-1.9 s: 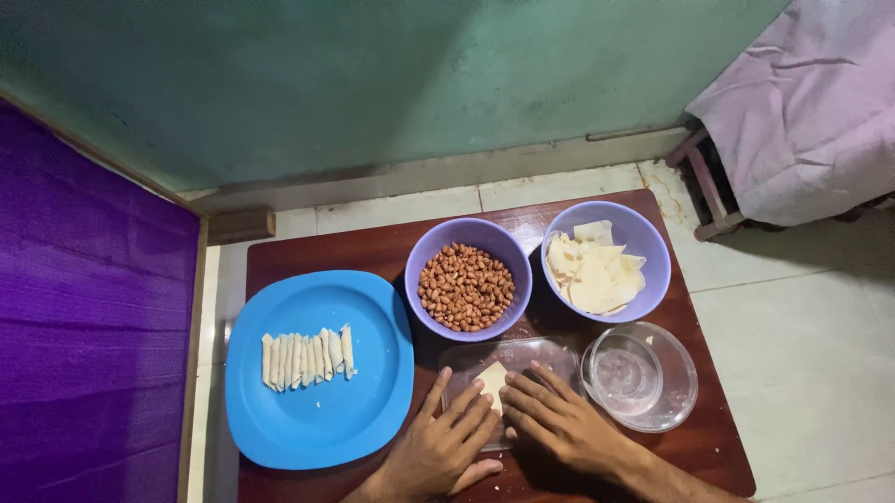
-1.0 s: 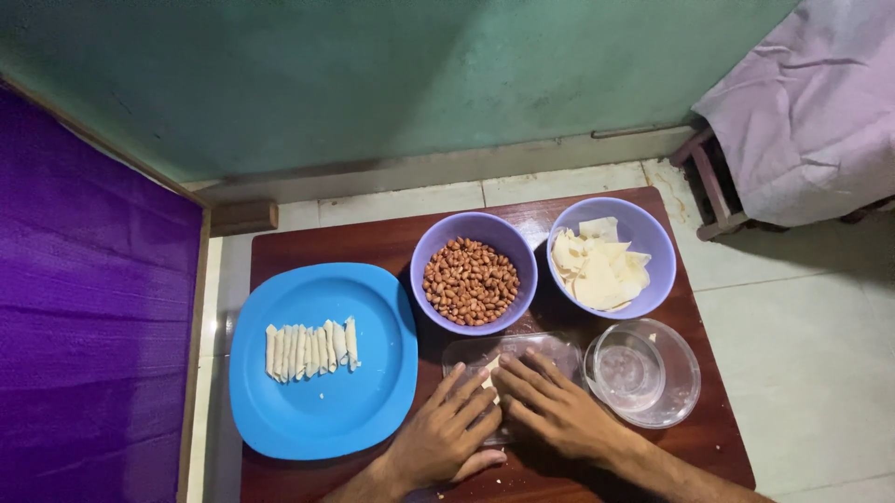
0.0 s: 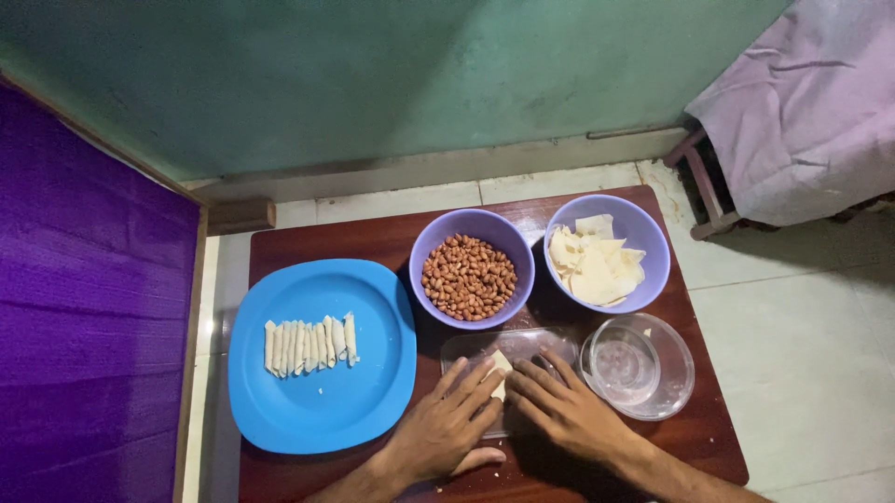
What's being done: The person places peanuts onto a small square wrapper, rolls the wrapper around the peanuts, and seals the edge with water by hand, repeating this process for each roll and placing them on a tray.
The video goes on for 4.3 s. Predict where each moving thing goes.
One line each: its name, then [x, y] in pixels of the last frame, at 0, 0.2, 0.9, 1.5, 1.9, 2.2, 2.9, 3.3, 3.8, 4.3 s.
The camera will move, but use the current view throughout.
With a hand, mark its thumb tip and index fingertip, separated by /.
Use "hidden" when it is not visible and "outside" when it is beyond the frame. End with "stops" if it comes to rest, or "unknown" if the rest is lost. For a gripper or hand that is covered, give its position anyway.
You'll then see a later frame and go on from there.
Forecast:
left hand: [510, 457]/[497, 401] [509, 461]/[501, 401] [511, 452]/[496, 399] [509, 450]/[487, 423] [513, 460]/[496, 403] [511, 455]/[499, 401] [504, 431]/[487, 411] [501, 417]/[498, 393] [492, 399]/[488, 392] [489, 396]/[488, 393]
right hand: [527, 409]/[509, 388] [526, 416]/[510, 389] [526, 415]/[503, 396] [504, 327]/[489, 306] [462, 279]/[446, 262] [479, 275]/[459, 255] [529, 379]/[522, 361] [526, 392]/[513, 384] [502, 397]/[498, 389] [498, 402]/[495, 394]

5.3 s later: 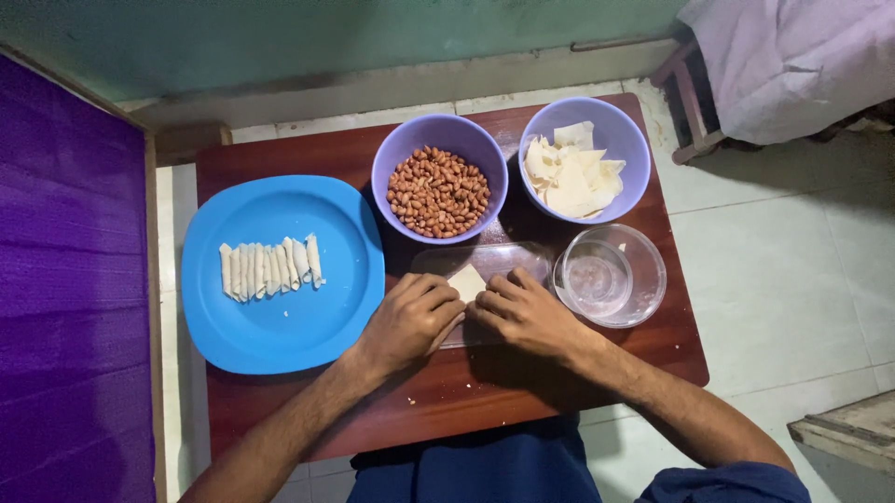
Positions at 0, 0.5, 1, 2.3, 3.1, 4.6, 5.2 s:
left hand: [462, 312]/[458, 309] [467, 315]/[460, 308] [470, 311]/[459, 305] [464, 305]/[460, 300] [462, 302]/[460, 301] [464, 300]/[462, 294] [464, 292]/[462, 289]
right hand: [481, 312]/[480, 313] [479, 307]/[476, 305] [480, 309]/[476, 301] [479, 306]/[477, 299] [475, 303]/[475, 298] [479, 295]/[474, 288] [476, 294]/[472, 288]

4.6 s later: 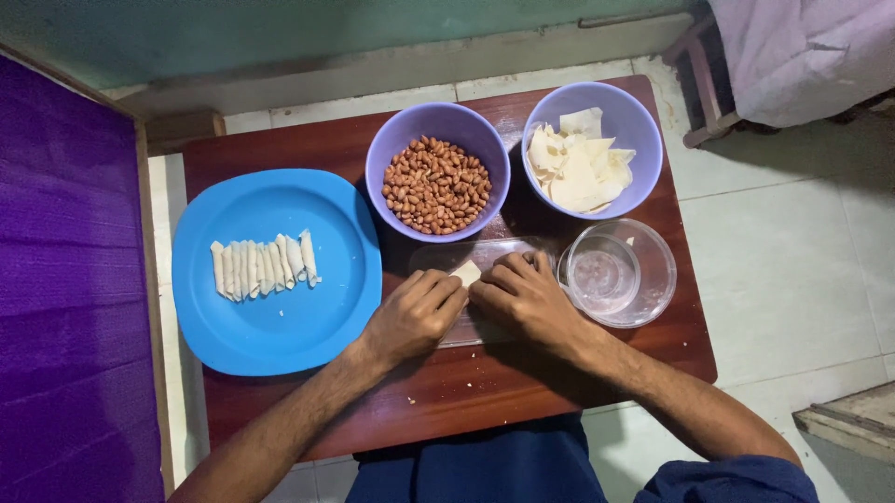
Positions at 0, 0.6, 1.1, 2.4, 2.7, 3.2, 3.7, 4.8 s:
left hand: [465, 300]/[462, 294] [464, 293]/[462, 289] [467, 294]/[460, 291] [459, 285]/[455, 285] [457, 285]/[458, 279] [461, 285]/[454, 281] [456, 284]/[450, 280] [464, 278]/[465, 274]
right hand: [481, 295]/[475, 288] [477, 294]/[473, 288] [479, 294]/[475, 286] [471, 294]/[463, 279] [470, 292]/[464, 277] [470, 286]/[466, 276] [475, 281]/[469, 271] [478, 277]/[472, 271]

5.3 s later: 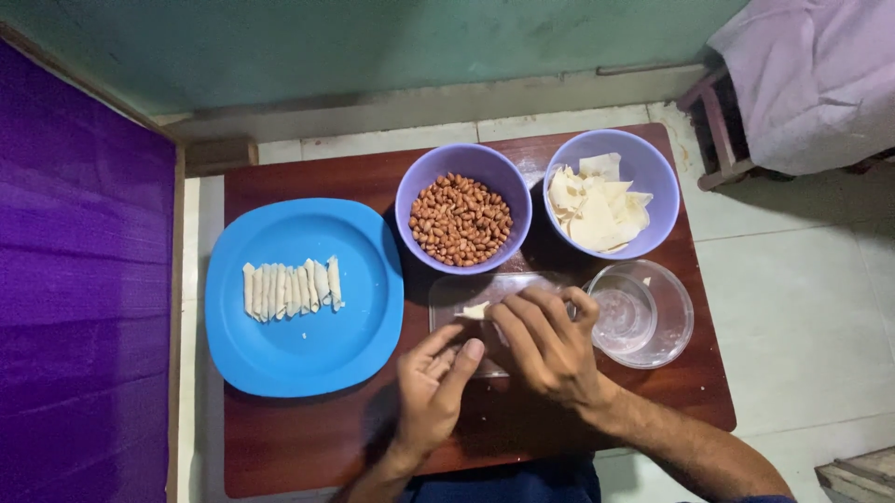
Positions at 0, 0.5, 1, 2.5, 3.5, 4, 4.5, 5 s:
small square pastry wrapper: [474, 312] [457, 333] [437, 334] [525, 367] [510, 356] [484, 343] [443, 333] [469, 306]
left hand: [476, 349]/[473, 329] [469, 345]/[468, 312] [434, 342]/[402, 312] [524, 377]/[470, 369] [507, 361]/[456, 362] [486, 358]/[436, 346] [445, 348]/[421, 328] [459, 318]/[434, 299]
right hand: [484, 355]/[496, 311] [488, 367]/[482, 339] [601, 327]/[622, 313] [571, 448]/[585, 456] [567, 411]/[576, 408] [579, 385]/[516, 319] [535, 395]/[505, 336] [602, 357]/[612, 337]

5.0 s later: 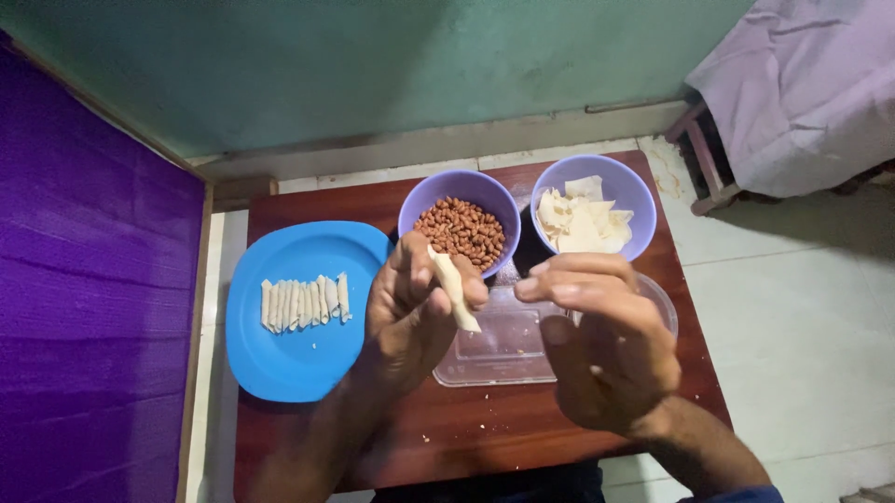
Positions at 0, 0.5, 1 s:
small square pastry wrapper: [453, 289] [476, 266] [469, 266]
left hand: [443, 296]/[424, 285] [468, 278]/[439, 273] [470, 284]/[430, 263]
right hand: [558, 318]/[562, 298] [584, 313]/[593, 300] [595, 303]/[582, 282]

